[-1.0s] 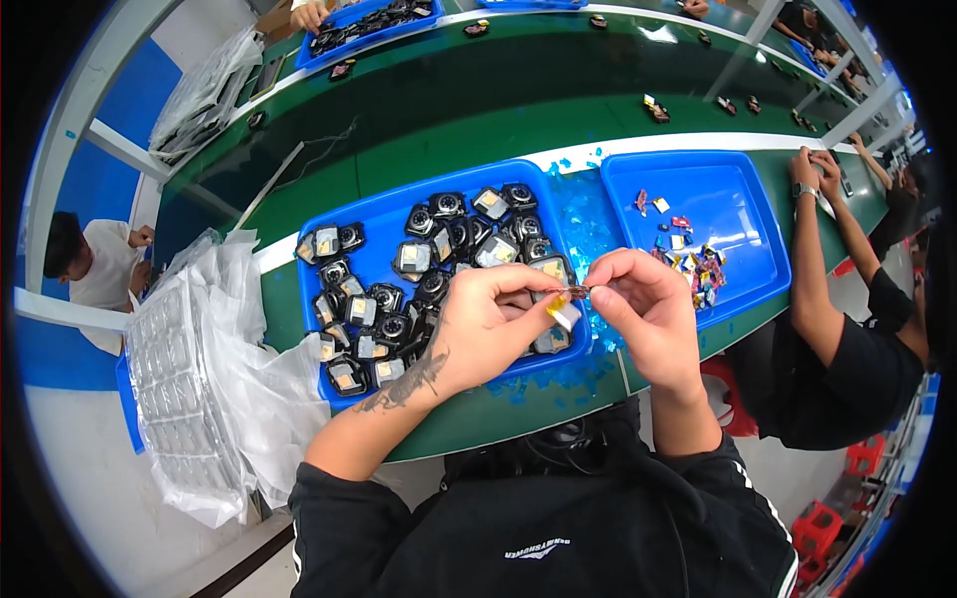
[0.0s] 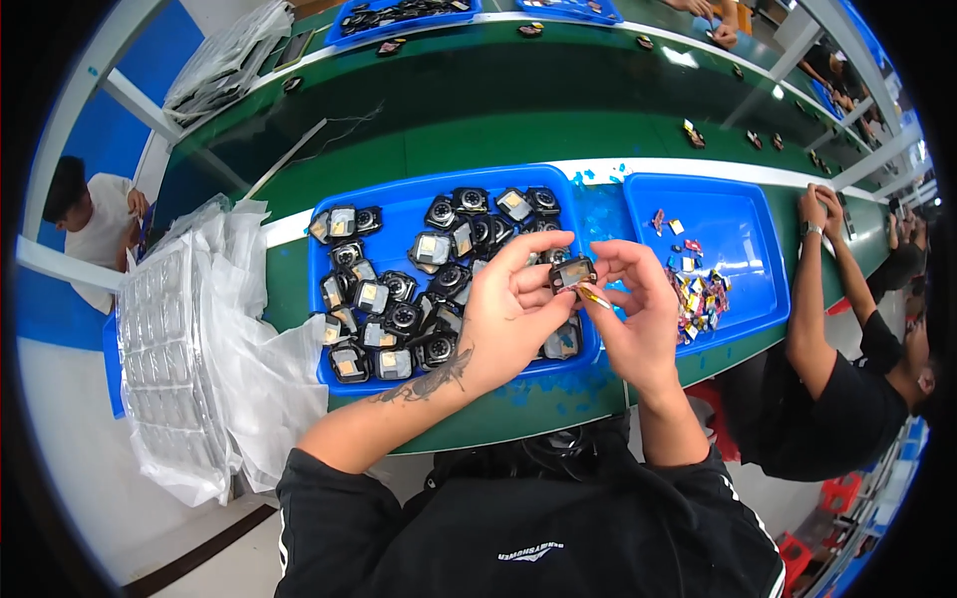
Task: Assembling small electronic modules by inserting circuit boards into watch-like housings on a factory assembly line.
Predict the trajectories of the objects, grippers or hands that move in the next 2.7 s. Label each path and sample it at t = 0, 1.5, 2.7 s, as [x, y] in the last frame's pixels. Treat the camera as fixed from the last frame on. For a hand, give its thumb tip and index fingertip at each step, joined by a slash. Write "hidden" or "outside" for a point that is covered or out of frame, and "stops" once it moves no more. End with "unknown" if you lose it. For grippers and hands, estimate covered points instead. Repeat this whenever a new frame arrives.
black watch housing with circuit board and battery: [573, 275] [666, 119] [666, 119]
black watch housing: hidden [444, 221] [552, 280]
left hand: [571, 299]/[567, 237] [225, 324]/[149, 214] [583, 301]/[590, 272]
right hand: [582, 289]/[596, 243] [459, 232]/[464, 220] [624, 289]/[623, 260]

